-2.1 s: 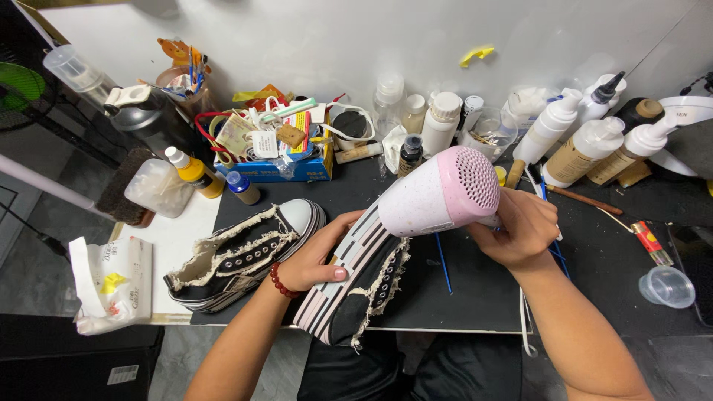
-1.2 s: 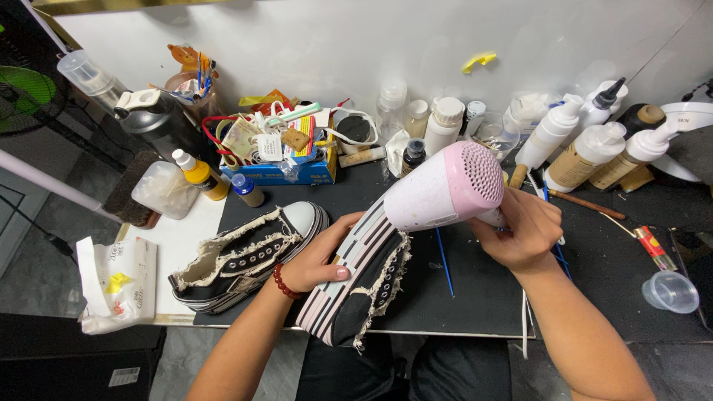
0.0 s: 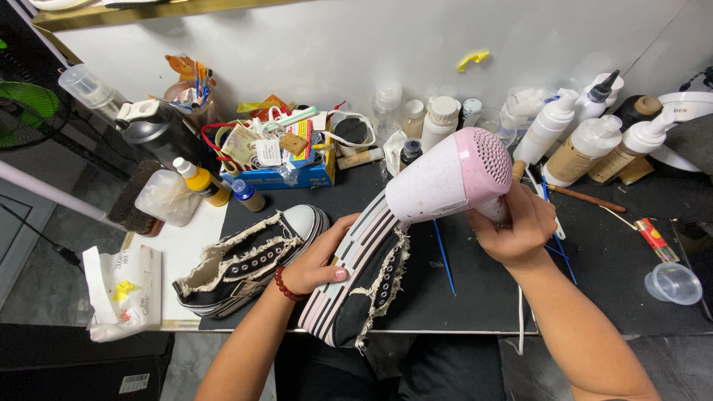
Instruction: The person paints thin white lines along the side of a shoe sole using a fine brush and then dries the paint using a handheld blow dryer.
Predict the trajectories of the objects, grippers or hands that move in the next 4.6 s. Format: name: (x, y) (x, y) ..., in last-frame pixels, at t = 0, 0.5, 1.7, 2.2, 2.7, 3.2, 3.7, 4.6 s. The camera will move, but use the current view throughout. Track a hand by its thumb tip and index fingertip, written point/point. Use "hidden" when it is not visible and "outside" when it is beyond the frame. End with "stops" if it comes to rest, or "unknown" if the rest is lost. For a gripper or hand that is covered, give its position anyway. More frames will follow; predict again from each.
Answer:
pink and white blow dryer: (451, 176) (445, 186) (417, 221) (408, 242) (413, 226) (429, 210) (415, 224) (414, 233)
left hand: (346, 272)/(366, 215) (346, 275)/(368, 216) (349, 279)/(367, 220) (349, 278)/(368, 221) (349, 278)/(367, 222) (355, 279)/(360, 234) (346, 287)/(344, 240) (351, 285)/(348, 240)
right hand: (466, 199)/(499, 175) (466, 206)/(492, 185) (456, 215)/(467, 199) (452, 232)/(456, 216) (452, 227)/(461, 211) (458, 219)/(478, 207) (437, 234)/(459, 216) (442, 236)/(460, 219)

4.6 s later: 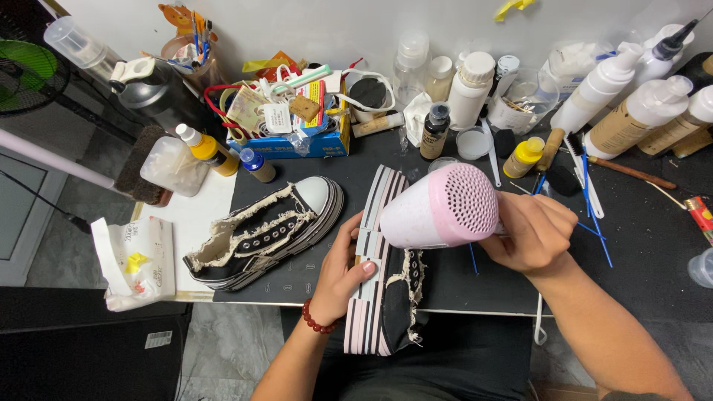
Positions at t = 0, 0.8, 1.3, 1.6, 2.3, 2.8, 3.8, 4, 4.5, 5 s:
pink and white blow dryer: (441, 208) (448, 202) (453, 192) (437, 217) (452, 175) (444, 196) (451, 175) (457, 165) (485, 143) (481, 148)
black frayed sneaker with striped sole: (384, 263) (384, 261) (384, 261) (383, 262) (383, 261) (383, 263) (383, 262) (383, 262) (384, 268) (384, 282)
left hand: (371, 264)/(366, 213) (370, 262)/(365, 214) (370, 262)/(367, 213) (370, 262)/(366, 214) (369, 263)/(366, 214) (368, 263)/(366, 215) (368, 264)/(365, 215) (367, 265)/(364, 216) (365, 287)/(370, 223) (355, 326)/(367, 245)
right hand: (472, 212)/(496, 193) (478, 206)/(503, 192) (478, 204)/(503, 190) (479, 210)/(494, 197) (469, 198)/(501, 176) (465, 212)/(494, 188) (464, 202)/(499, 179) (467, 197)/(502, 175) (488, 186)/(524, 157) (489, 191)/(518, 157)

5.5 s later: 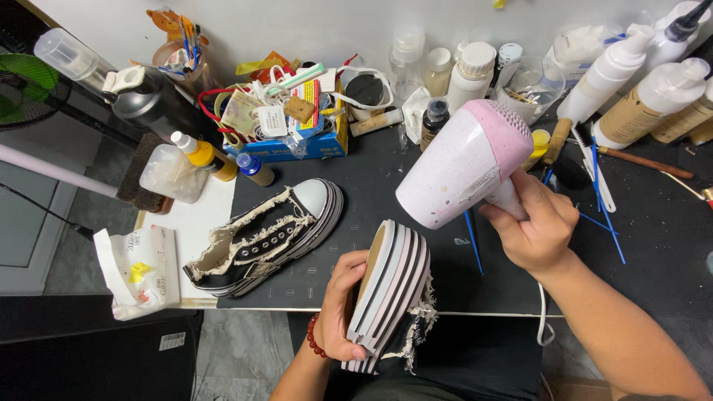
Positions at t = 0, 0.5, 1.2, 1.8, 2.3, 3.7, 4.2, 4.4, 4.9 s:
pink and white blow dryer: (468, 163) (464, 156) (473, 154) (474, 156) (475, 140) (458, 165) (452, 152) (455, 149) (452, 154)
black frayed sneaker with striped sole: (391, 299) (389, 297) (385, 290) (386, 285) (391, 274) (382, 273) stops
left hand: (361, 353)/(364, 267) (359, 351)/(361, 263) (360, 339)/(363, 252) (360, 329)/(366, 245) (384, 290)/(363, 227) (272, 260)/(309, 214) (301, 226)/(304, 227) (319, 289)/(306, 276) outside
right hand: (481, 201)/(511, 162) (484, 196)/(508, 155) (484, 195)/(515, 157) (484, 196)/(518, 158) (485, 185)/(520, 151) (465, 203)/(494, 172) (470, 187)/(497, 157) (471, 186)/(499, 154) (472, 187)/(497, 166)

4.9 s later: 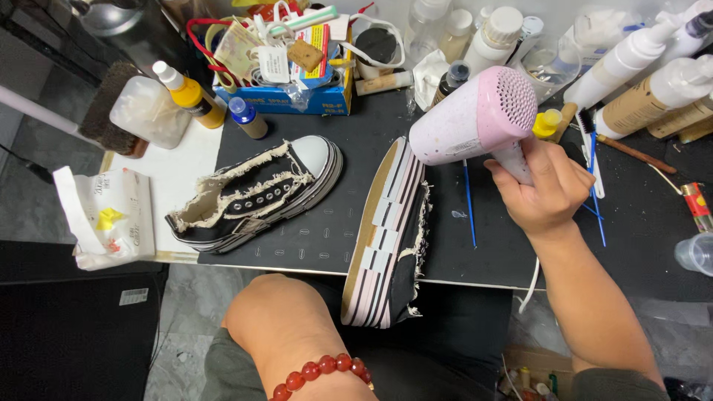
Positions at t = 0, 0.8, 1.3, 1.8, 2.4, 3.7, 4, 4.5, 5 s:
pink and white blow dryer: (475, 117) (478, 119) (479, 123) (470, 142) (485, 138) (474, 127) (486, 126) (470, 164) (478, 170)
left hand: outside outside/(370, 380) (314, 188)/(327, 196) (356, 179)/(339, 153) (378, 194)/(381, 177) (508, 313)/(537, 309) (511, 318)/(534, 318) outside/(502, 369) (364, 246)/(362, 219)
right hand: (488, 155)/(522, 134) (486, 159)/(525, 137) (487, 163)/(524, 140) (487, 167)/(520, 148) (495, 175)/(530, 156) (494, 186)/(527, 162) (493, 188)/(531, 167) (495, 204)/(530, 186) (496, 212)/(531, 196)

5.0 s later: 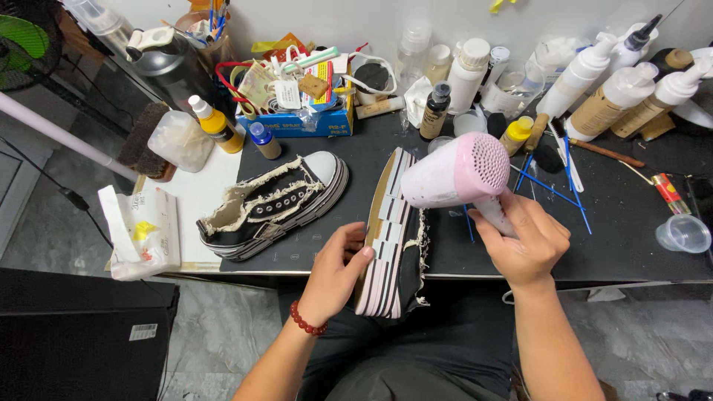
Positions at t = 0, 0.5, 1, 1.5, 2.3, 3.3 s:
pink and white blow dryer: (457, 172) (482, 163) (488, 164) (508, 155) (463, 195) (501, 157)
left hand: (366, 247)/(363, 225) (375, 224)/(365, 203) (379, 228)/(368, 195) (372, 239)/(366, 198) (368, 256)/(357, 208) (356, 247)/(355, 205)
right hand: (477, 206)/(501, 187) (489, 205)/(518, 186) (493, 205)/(526, 185) (504, 200)/(539, 183) (496, 212)/(520, 195) (505, 200)/(540, 182)

